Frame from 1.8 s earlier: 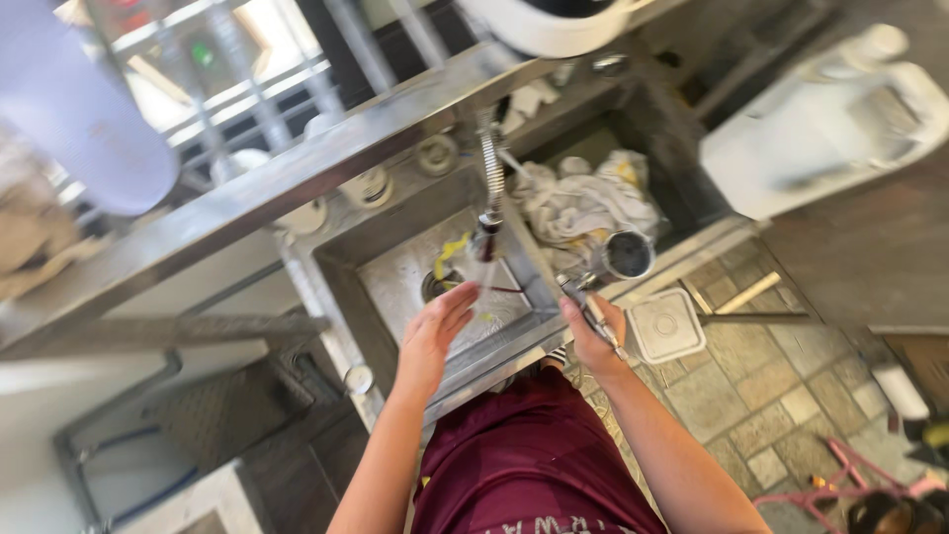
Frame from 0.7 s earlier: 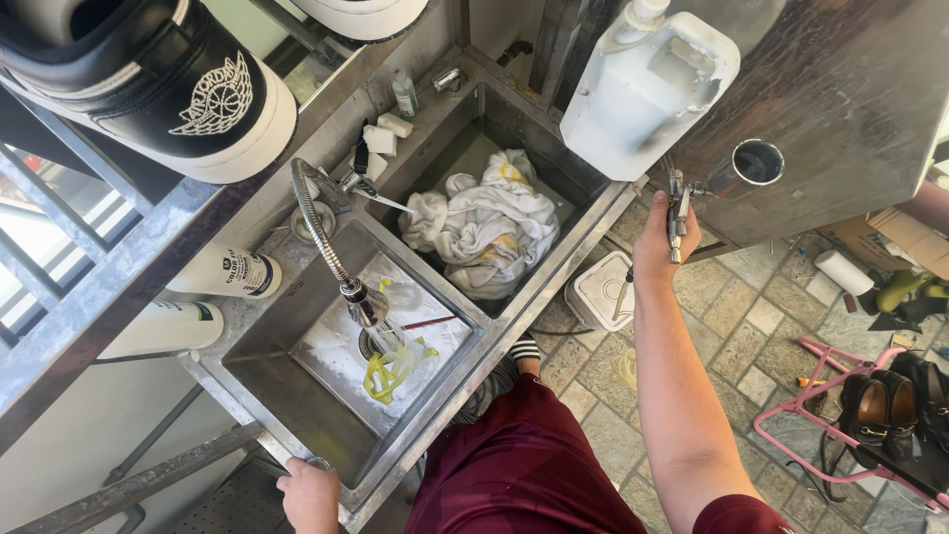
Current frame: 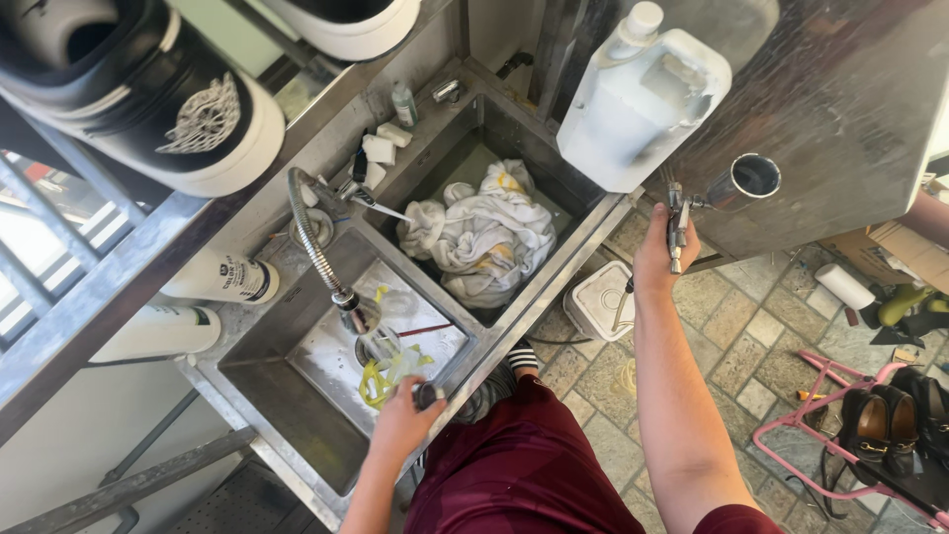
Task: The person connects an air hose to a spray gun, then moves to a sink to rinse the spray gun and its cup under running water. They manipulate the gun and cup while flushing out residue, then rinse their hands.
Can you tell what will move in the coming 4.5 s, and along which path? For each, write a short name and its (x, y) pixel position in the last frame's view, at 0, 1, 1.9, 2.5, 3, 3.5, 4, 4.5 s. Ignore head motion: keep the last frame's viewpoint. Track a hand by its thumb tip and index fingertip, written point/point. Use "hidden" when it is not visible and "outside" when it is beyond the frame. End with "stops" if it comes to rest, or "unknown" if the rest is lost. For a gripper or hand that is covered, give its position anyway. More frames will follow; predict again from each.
metal spray gun with cup: (701, 205) (826, 202) (776, 225) (870, 293) (891, 242) (861, 224) (843, 220) (842, 222)
cream coiled air hose: (626, 380) hidden (678, 367) (837, 523) (877, 446) (823, 438) (822, 402) (824, 414)
small round metal cup lid: (424, 396) (507, 326) (502, 331) (502, 331) (502, 331) hidden hidden hidden
left hand: (442, 404)/(418, 380) (512, 342)/(494, 312) (688, 310)/(686, 291) (732, 330)/(745, 331) (756, 300)/(770, 285) (729, 282)/(744, 260) (731, 275)/(743, 252) (731, 270)/(746, 263)
right hand: (661, 205)/(656, 217) (782, 189)/(771, 205) (755, 253)/(723, 259) (815, 283)/(797, 292) (843, 237)/(824, 251) (817, 213)/(799, 222) (802, 207)/(784, 221) (799, 212)/(781, 224)

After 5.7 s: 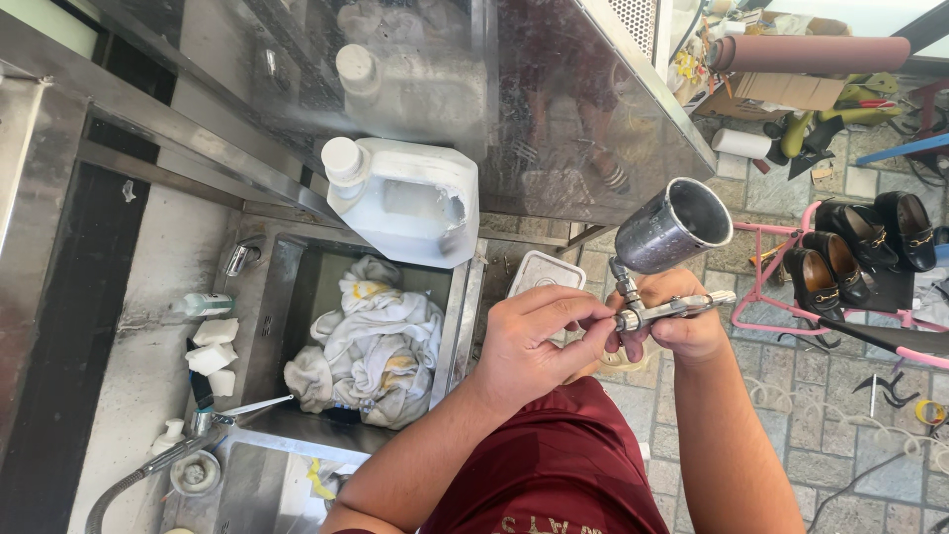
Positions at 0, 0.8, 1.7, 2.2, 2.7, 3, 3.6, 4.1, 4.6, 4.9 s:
metal spray gun with cup: (660, 277) (603, 285) (598, 287) (593, 281) (623, 271) (616, 270) (599, 280) (584, 274) stops
cream coiled air hose: (778, 400) (741, 362) (736, 388) (731, 368) (729, 394) (732, 386) (734, 374) (728, 386) (719, 367) (719, 382)
left hand: (608, 327)/(606, 310) (547, 275)/(558, 266) (553, 280)/(554, 267) (549, 274)/(548, 262) (524, 267)/(522, 253) (528, 270)/(528, 256) (548, 272)/(548, 249) (548, 267)/(544, 259) stops
right hand: (666, 335)/(646, 337) (569, 307)/(580, 298) (569, 304)/(576, 301) (562, 297)/(570, 299) (585, 273)/(585, 280) (582, 277)/(586, 285) (570, 288)/(578, 297) (555, 288)/(557, 289) stops

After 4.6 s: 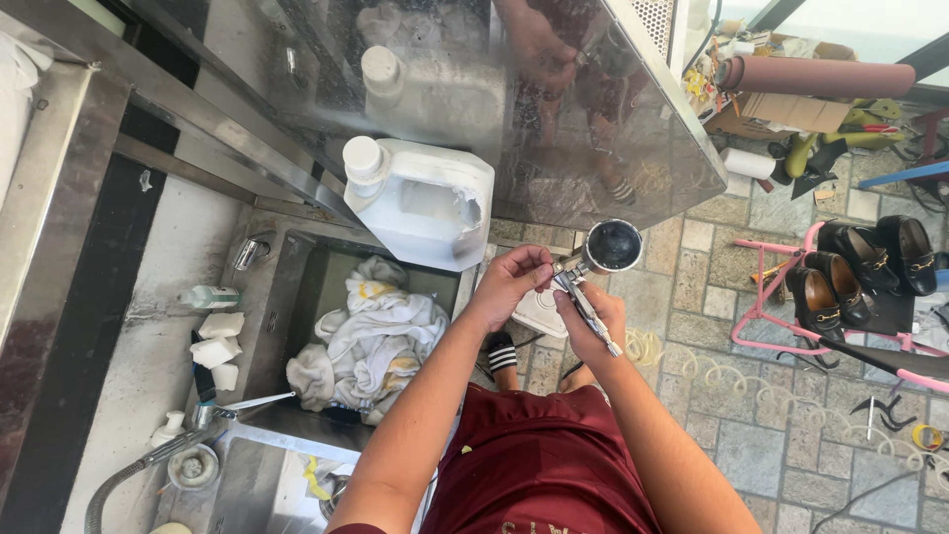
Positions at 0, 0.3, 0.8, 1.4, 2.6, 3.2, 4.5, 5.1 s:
metal spray gun with cup: (587, 279) (588, 281) (600, 283) (628, 284) (631, 285) (646, 308) (689, 299) (681, 293)
cream coiled air hose: (727, 380) (726, 395) (724, 407) (731, 392) (683, 398) (704, 425) (837, 456) (795, 413)
left hand: (549, 270)/(551, 266) (553, 271)/(553, 266) (556, 267)/(560, 276) (525, 270)/(530, 276) (487, 364)/(496, 364) (536, 398)/(537, 394) (660, 290)/(652, 280) (650, 285)/(643, 278)
right hand: (560, 295)/(561, 297) (560, 297)/(563, 302) (571, 292)/(573, 302) (594, 286)/(597, 300) (607, 313)/(608, 319) (627, 335)/(624, 336) (655, 312)/(653, 314) (649, 308)/(650, 316)

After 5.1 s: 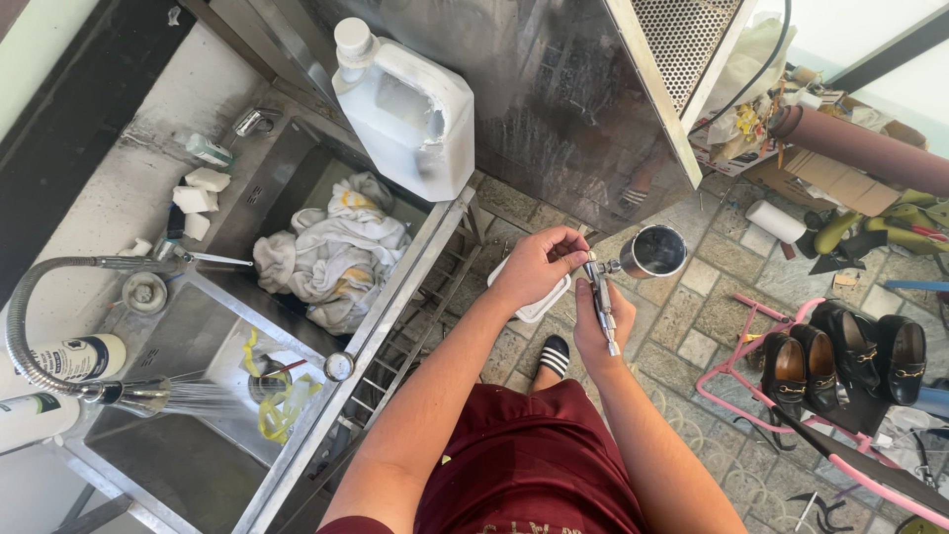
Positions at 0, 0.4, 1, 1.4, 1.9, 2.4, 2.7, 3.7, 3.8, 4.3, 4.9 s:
metal spray gun with cup: (615, 277) (605, 273) (427, 342) (317, 426) (227, 470) (238, 475) (242, 484) (256, 471) (258, 467) (264, 463) (268, 468)
cream coiled air hose: (675, 417) (678, 415) (514, 437) (413, 501) outside outside outside (322, 531) (323, 528) (335, 519) (334, 520)
left hand: (587, 258)/(584, 251) (571, 258)/(570, 251) (399, 362)/(393, 357) (295, 444)/(290, 439) (208, 481)/(196, 465) (138, 485)/(155, 453) (124, 486)/(155, 449) (119, 490)/(140, 455) (120, 490)/(142, 456) (126, 481)/(157, 494) (129, 480)/(158, 491)
right hand: (581, 282)/(581, 291) (571, 282)/(572, 291) (423, 373)/(432, 374) (313, 455)/(322, 453) (215, 499)/(234, 497) (233, 504)/(247, 503) (243, 516)/(259, 514) (257, 505)/(274, 502) (259, 500)/(274, 496) (268, 497)/(288, 495) (272, 499)/(289, 495)

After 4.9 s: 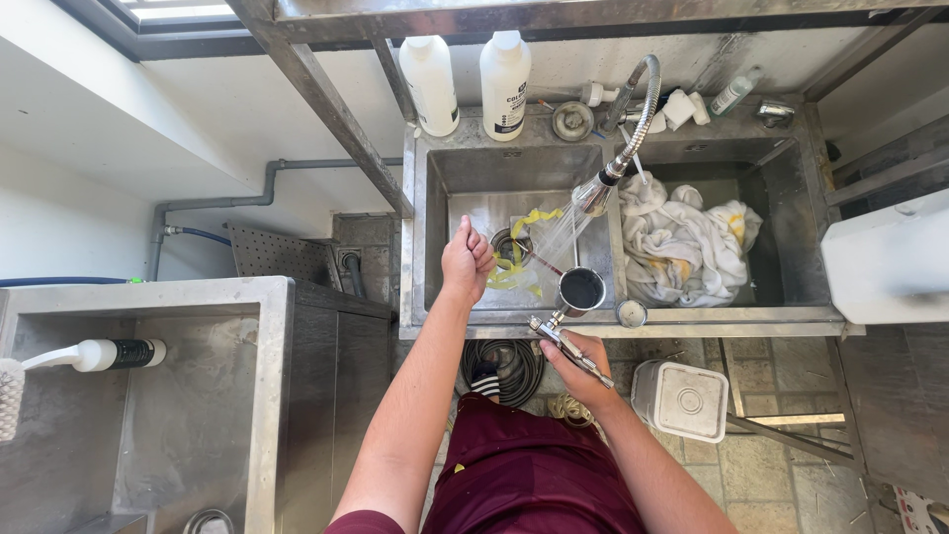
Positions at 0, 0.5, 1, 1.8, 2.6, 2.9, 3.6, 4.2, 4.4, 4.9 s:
metal spray gun with cup: (564, 325) (570, 320) (590, 313) (587, 311) (566, 317) (572, 313) (598, 294) (615, 316) (636, 332) (669, 340)
cream coiled air hose: (569, 411) (568, 409) (572, 408) (571, 407) (569, 409) (570, 408) (579, 398) (594, 408) (618, 421) (689, 472)
left hand: (463, 217)/(469, 244) (467, 217)/(471, 247) (453, 234)/(462, 259) (452, 242)/(460, 262) (438, 211)/(486, 203) (434, 214)/(485, 196) (522, 289)/(532, 287) (531, 314)/(537, 310) (572, 329)/(571, 311) (619, 333)/(619, 297)
right hand: (545, 345)/(548, 355) (547, 339)/(548, 347) (563, 323)/(563, 334) (560, 323)/(559, 329) (547, 340)/(546, 344) (550, 334)/(548, 335) (569, 311)/(563, 314) (588, 332)/(585, 333) (615, 348)/(611, 351) (648, 356)/(650, 350)

